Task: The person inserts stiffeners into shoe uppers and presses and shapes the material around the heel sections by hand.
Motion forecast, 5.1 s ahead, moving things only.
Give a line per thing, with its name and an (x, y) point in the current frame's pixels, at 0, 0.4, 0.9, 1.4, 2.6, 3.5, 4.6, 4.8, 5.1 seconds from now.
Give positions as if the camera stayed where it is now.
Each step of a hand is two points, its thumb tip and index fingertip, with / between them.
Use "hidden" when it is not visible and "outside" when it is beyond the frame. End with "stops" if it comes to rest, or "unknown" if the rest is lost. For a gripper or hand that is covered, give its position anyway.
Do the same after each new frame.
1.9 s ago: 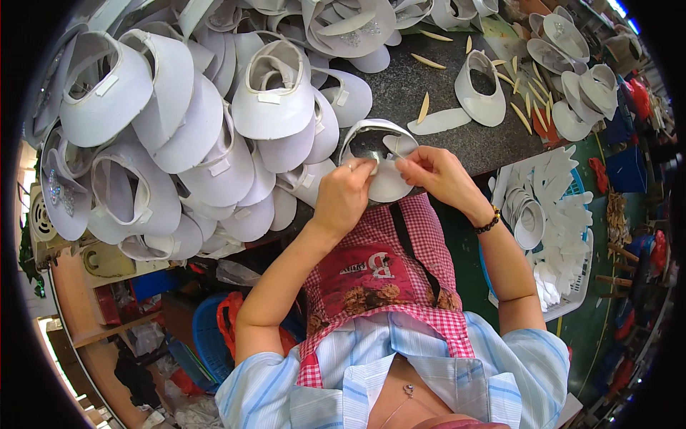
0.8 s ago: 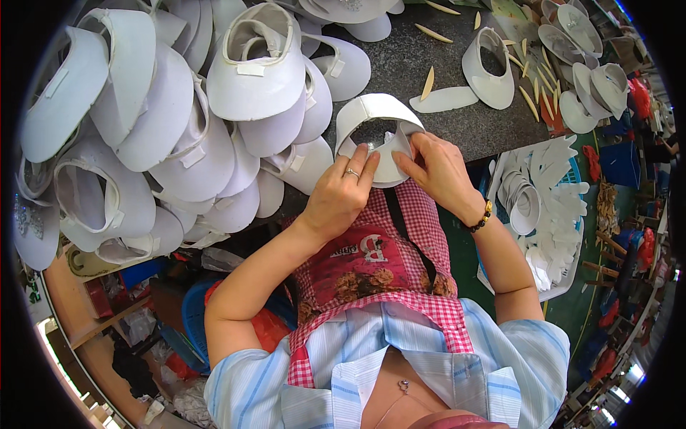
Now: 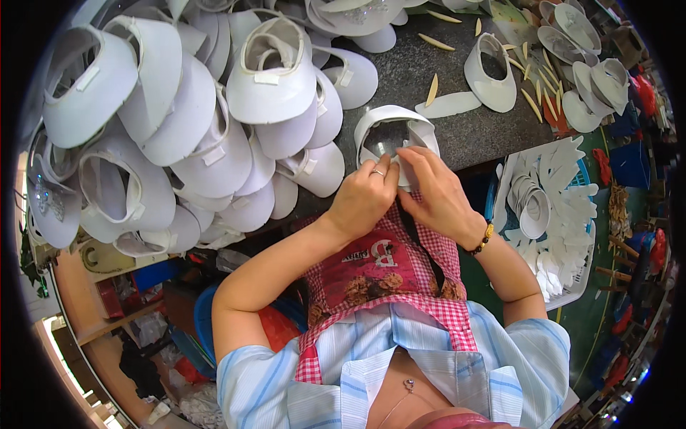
white shoe upper with rhinestone bow: (396, 142) (393, 132) (390, 128) (397, 138) (387, 147) (396, 130) (423, 141) (426, 137) (428, 137)
left hand: (381, 185)/(390, 165) (349, 153)/(360, 140) (364, 162)/(371, 139) (368, 169)/(373, 145) (348, 178)/(357, 156) (403, 174)/(403, 154) (410, 190)/(414, 168) (409, 187)/(409, 162) (416, 186)/(422, 158)
right hand: (404, 186)/(404, 158) (401, 180)/(407, 163) (404, 159)/(403, 152) (401, 181)/(394, 163) (394, 197)/(392, 182) (426, 157)/(407, 138) (441, 176)/(439, 166) (441, 162)/(440, 149) (441, 169)/(434, 149)

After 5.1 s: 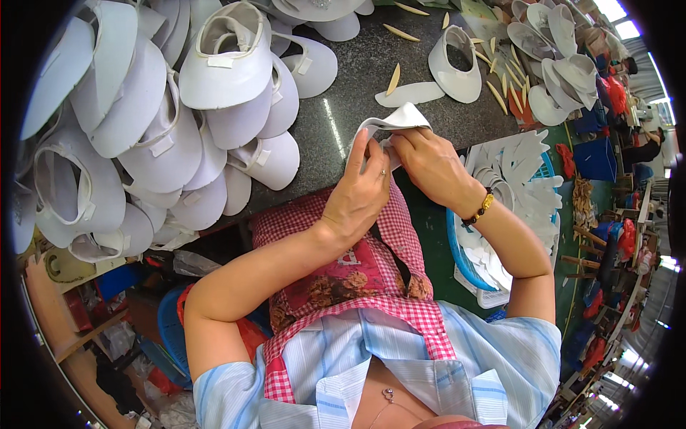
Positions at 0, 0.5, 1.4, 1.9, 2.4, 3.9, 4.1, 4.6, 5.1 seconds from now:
white shoe upper with rhinestone bow: (390, 128) (395, 129) (390, 131) (384, 133) (377, 136) (397, 117) (394, 122) (375, 110) (371, 97)
left hand: (378, 179)/(384, 149) (375, 172)/(371, 150) (359, 177)/(366, 152) (356, 176)/(364, 159) (342, 177)/(353, 163) (375, 157)/(385, 136) (380, 150)/(383, 136) (367, 140)/(370, 134) (363, 154)/(376, 133)
right hand: (403, 160)/(396, 140) (409, 158)/(401, 140) (402, 166)/(398, 151) (397, 172)/(392, 154) (392, 175)/(373, 152) (413, 147)/(401, 132) (405, 150)/(400, 135) (394, 145)/(399, 135) (386, 120)/(392, 109)

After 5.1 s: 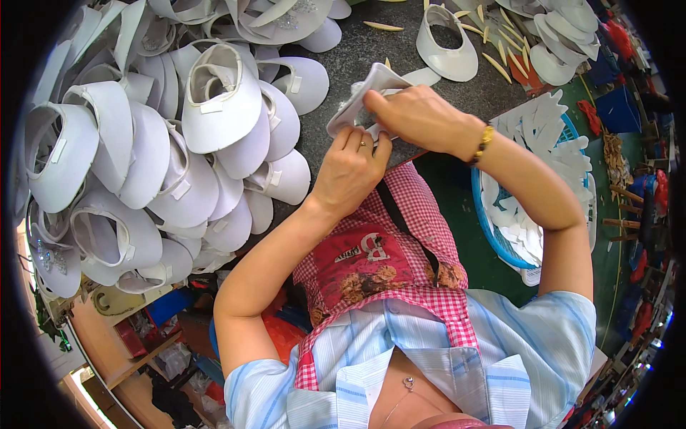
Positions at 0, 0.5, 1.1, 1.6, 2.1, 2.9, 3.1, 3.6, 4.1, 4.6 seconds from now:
white shoe upper with rhinestone bow: (367, 99) (381, 103) (376, 101) (375, 101) (377, 113) (386, 117) (416, 109) (412, 124) (414, 127) (338, 144)
left hand: (371, 156)/(379, 133) (374, 162)/(387, 142) (369, 151)/(377, 127) (365, 147)/(371, 125) (369, 152)/(371, 130) (373, 153)/(377, 130) (389, 147)/(398, 122) (386, 152)/(391, 139) (395, 154)/(397, 147) (347, 142)/(354, 127)
right hand: (386, 118)/(390, 106) (404, 127)/(400, 113) (395, 122)/(391, 109) (397, 122)/(390, 109) (399, 141)/(394, 132) (411, 144)/(398, 135) (426, 131)/(402, 109) (438, 145)/(420, 128) (437, 153)/(418, 142) (365, 168)/(374, 158)

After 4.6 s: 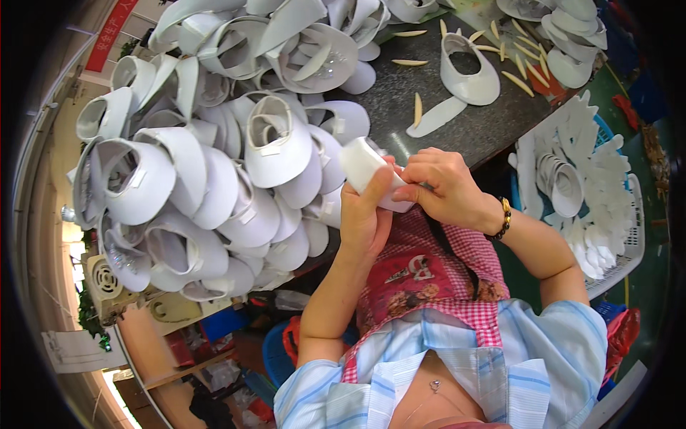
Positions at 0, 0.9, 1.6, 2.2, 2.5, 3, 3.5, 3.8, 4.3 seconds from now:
white shoe upper with rhinestone bow: (375, 174) (374, 183) (382, 186) (392, 170) (396, 167) (400, 177) (426, 213) (397, 173) (406, 175)
left hand: (381, 172)/(387, 159) (353, 189)/(364, 174) (342, 186)/(363, 168) (369, 188)/(383, 174) (373, 181)/(385, 173) (383, 176)/(396, 169) (415, 224)/(417, 204) (392, 201)/(400, 199) (398, 215)/(403, 209)
right hand: (399, 192)/(407, 184) (386, 208)/(389, 190) (390, 209)/(398, 202) (422, 211)/(419, 200) (412, 216)/(419, 206) (417, 230)/(425, 227) (437, 206)/(430, 188) (426, 200)/(422, 187) (431, 203)/(434, 195)

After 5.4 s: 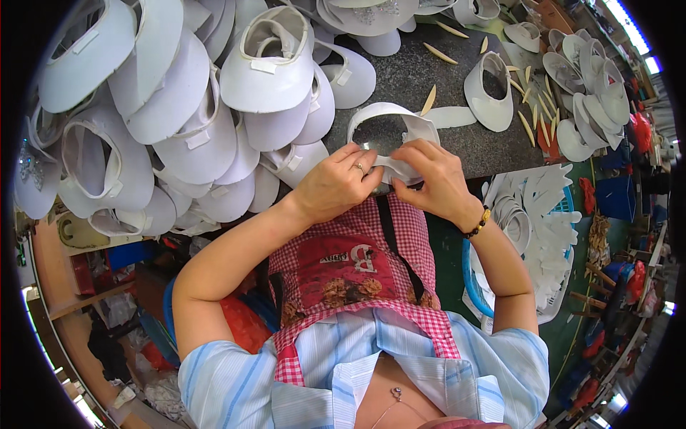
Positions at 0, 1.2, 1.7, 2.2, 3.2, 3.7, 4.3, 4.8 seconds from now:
white shoe upper with rhinestone bow: (392, 143) (402, 208) (400, 219) (408, 223) (390, 162) (389, 156) (387, 147) (390, 163)
left hand: (364, 181)/(371, 168) (397, 214)/(385, 201) (387, 249)/(397, 221) (391, 248)/(394, 230) (374, 181)/(377, 166) (365, 173)/(375, 163) (413, 195)/(397, 183) (381, 209)/(381, 200)
right hand: (401, 177)/(398, 156) (414, 193)/(426, 191) (410, 232)/(415, 191) (420, 182)/(418, 185) (390, 207)/(405, 200) (384, 202)/(397, 205) (417, 157)/(404, 156) (423, 171)/(406, 170)

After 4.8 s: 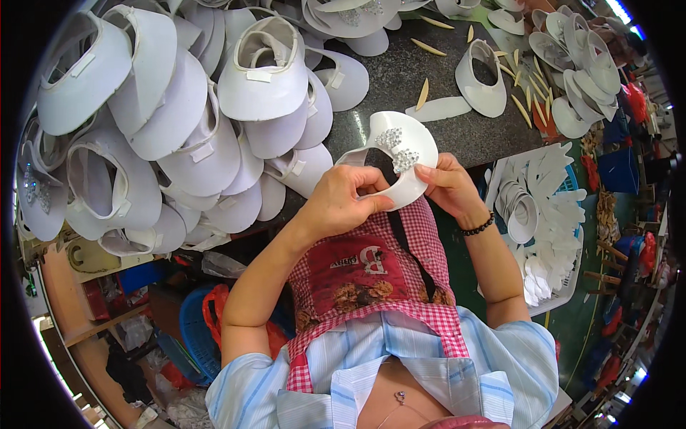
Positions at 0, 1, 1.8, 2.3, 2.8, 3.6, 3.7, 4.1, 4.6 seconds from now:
white shoe upper with rhinestone bow: (392, 159) (386, 157) (393, 174) (392, 179) (411, 179) (454, 193) (460, 188) (478, 180) (478, 180)
left hand: (388, 205)/(387, 197) (396, 197)/(395, 185) (401, 210)/(399, 199) (410, 220)/(396, 215) (398, 223)/(396, 211) (403, 176)/(402, 170) (417, 177)/(418, 167) (413, 175)/(418, 165) (424, 156)/(429, 151)
right hand: (425, 163)/(408, 164) (406, 183)/(393, 175) (405, 201)/(404, 184) (425, 192)/(393, 183) (430, 151)/(415, 146) (539, 226)/(536, 221) (508, 214)/(510, 203) (450, 230)/(466, 209) (482, 241)/(474, 237)

